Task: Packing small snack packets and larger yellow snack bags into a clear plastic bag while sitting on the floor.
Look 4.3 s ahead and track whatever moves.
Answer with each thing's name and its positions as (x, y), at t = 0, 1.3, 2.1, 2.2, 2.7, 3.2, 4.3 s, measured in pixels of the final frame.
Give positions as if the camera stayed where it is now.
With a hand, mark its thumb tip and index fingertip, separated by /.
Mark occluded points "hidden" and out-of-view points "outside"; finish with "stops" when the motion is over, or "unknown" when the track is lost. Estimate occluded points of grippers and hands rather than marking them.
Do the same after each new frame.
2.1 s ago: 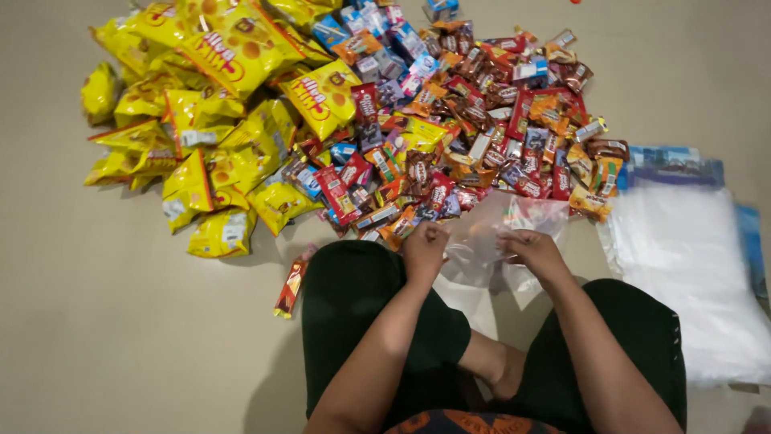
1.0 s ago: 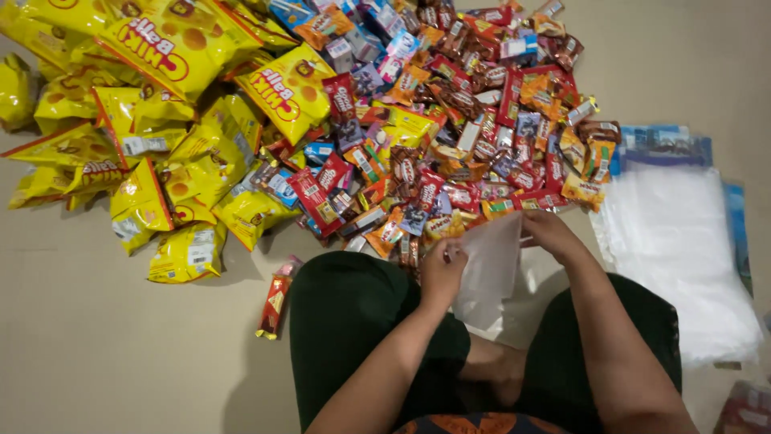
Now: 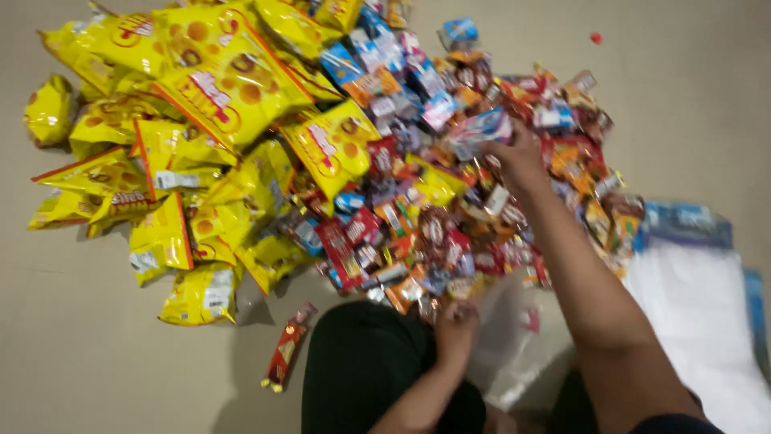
clear plastic bag: (500, 338) (528, 361) outside outside (557, 394) outside outside
blue and pink milk carton: (479, 129) (518, 340) (574, 433) (570, 429) (536, 401) (531, 431) outside
small red cookie packet: hidden hidden (597, 401) (597, 401) (532, 327) (503, 293) (530, 427)
left hand: (473, 309)/(474, 309) (537, 351)/(530, 336) outside/(598, 427) outside/(563, 429) (461, 356)/(492, 352) outside/(521, 415) outside/(509, 399)
right hand: (478, 147)/(491, 125) (542, 342)/(548, 315) (647, 426)/(650, 406) (654, 422)/(659, 406) (656, 404)/(665, 388) (508, 301)/(511, 280) outside/(545, 406)

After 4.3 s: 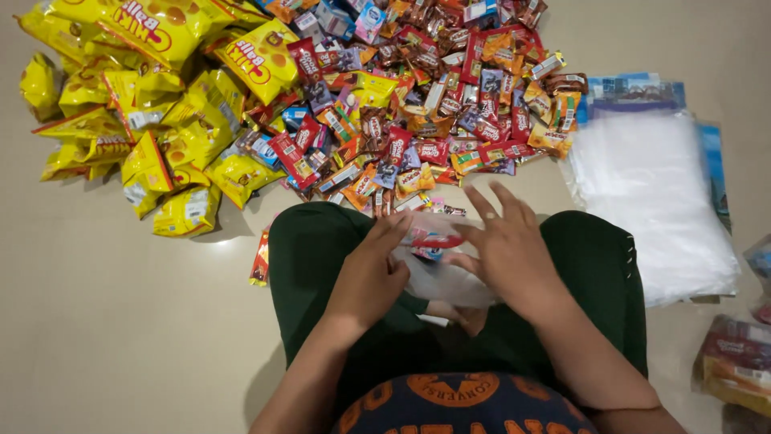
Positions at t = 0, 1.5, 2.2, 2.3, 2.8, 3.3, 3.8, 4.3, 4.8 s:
clear plastic bag: (441, 263) (458, 256) (462, 249) (459, 254) (460, 235) (468, 199) (470, 224) stops
blue and pink milk carton: (426, 252) (431, 235) (433, 243) (432, 241) hidden hidden hidden hidden hidden
small red cookie packet: (436, 241) (438, 248) (441, 257) (440, 257) (438, 249) (453, 202) stops
small purple snack packet: (501, 166) (478, 167) (498, 235) (486, 241) (410, 238) (428, 205) hidden hidden hidden
small orange-yellow snack packet: (549, 141) (549, 141) (549, 141) (549, 141) (549, 141) (549, 141) (549, 141) (549, 141) (566, 125)
left hand: (397, 267)/(415, 220) (416, 247)/(430, 205) (423, 249)/(437, 202) (424, 255)/(438, 208) (407, 245)/(424, 202) (426, 231)/(439, 182) (435, 273)/(450, 227) (427, 277)/(437, 230) (430, 266)/(429, 205)
right hand: (455, 256)/(458, 234) (469, 185)/(478, 173) (491, 240)/(493, 207) (485, 244)/(483, 219) (509, 218)/(503, 192) (529, 140)/(519, 122) (489, 173)/(483, 153) (511, 153)/(515, 139) (562, 129)/(568, 123)

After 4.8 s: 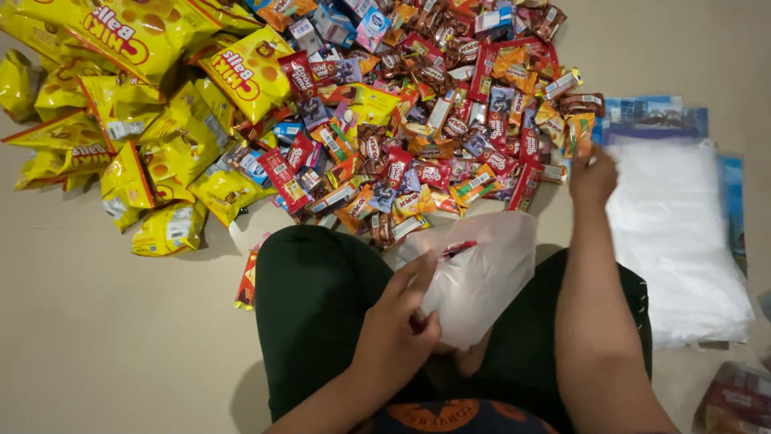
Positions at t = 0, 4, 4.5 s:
clear plastic bag: (476, 275) (477, 330) (477, 330)
small orange-yellow snack packet: (584, 148) (474, 307) hidden
left hand: (432, 319)/(433, 253) (352, 179)/(337, 168) (449, 317)/(440, 294)
right hand: (579, 152)/(586, 145) (719, 410)/outside (555, 355)/(591, 299)

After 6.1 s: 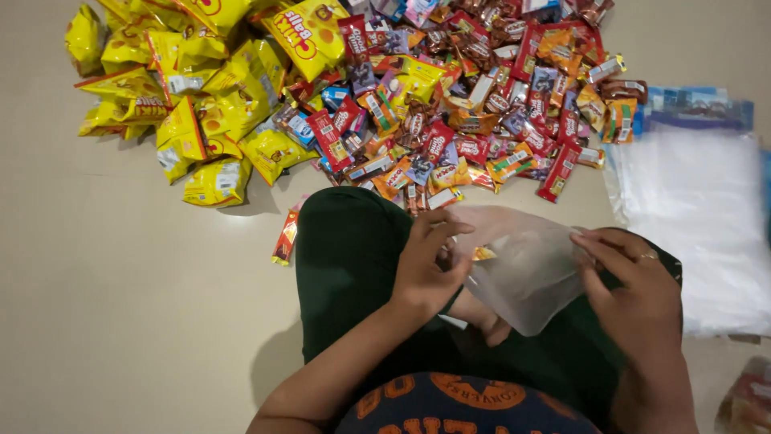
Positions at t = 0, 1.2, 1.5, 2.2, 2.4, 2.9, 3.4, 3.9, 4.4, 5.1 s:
clear plastic bag: (516, 265) (479, 270) (479, 270) (479, 270) (479, 270) (479, 270) (486, 259) (486, 260) (522, 264) (750, 211)
yellow Chiki Balls snack bag: (218, 182) (218, 185) (232, 183) (556, 324) (572, 344) (590, 392) (573, 381) (504, 314) (520, 254) (757, 224)
left hand: (468, 256)/(471, 230) (232, 181)/(237, 193) (260, 204)/(247, 199) (498, 317)/(494, 283) (488, 320)/(499, 288) (464, 331)/(503, 316) (449, 307)/(449, 266) (454, 277)/(451, 251) (473, 219)/(470, 196) (464, 229)/(461, 219)

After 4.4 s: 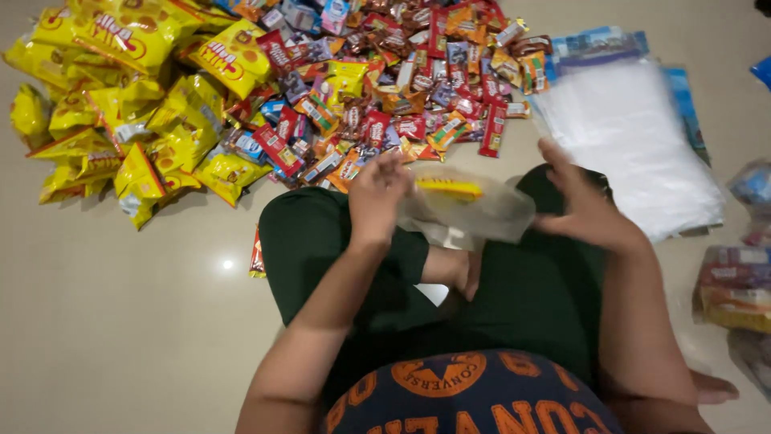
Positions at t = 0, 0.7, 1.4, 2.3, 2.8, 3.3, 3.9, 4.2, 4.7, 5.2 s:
clear plastic bag: (464, 207) (631, 109) outside hidden hidden hidden hidden hidden hidden hidden
yellow Chiki Balls snack bag: (448, 190) (610, 111) outside hidden hidden hidden hidden hidden hidden hidden
clear plastic bag: hidden hidden hidden hidden hidden hidden hidden hidden (619, 145) (610, 126)
left hand: (411, 179)/(404, 159) (418, 201)/(415, 194) (457, 245)/(448, 242) (461, 279)/(452, 272) (484, 282)/(485, 271) (585, 432)/(555, 392) outside/(541, 430) (515, 351)/(505, 350) unknown
right hand: (523, 227)/(539, 151) (649, 173)/(663, 149) outside (627, 280)/(628, 276) unknown

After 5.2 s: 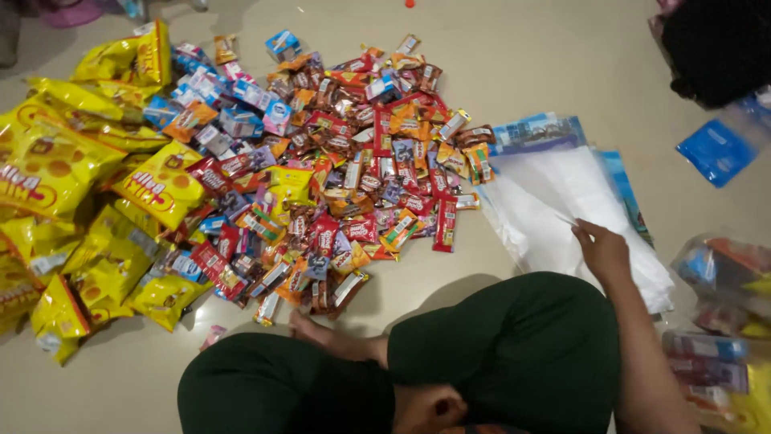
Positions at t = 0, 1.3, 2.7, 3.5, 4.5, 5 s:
clear plastic bag: (566, 223) (399, 271) (395, 260) (395, 278) (431, 275) (416, 288)
small blue milk carton: (184, 265) (184, 265) hidden (350, 259) (409, 281) (397, 288)
right hand: (574, 231)/(575, 224) (384, 243)/(389, 244) (392, 240)/(404, 243) (386, 251)/(394, 260) (403, 261)/(422, 251) (410, 256)/(398, 228)

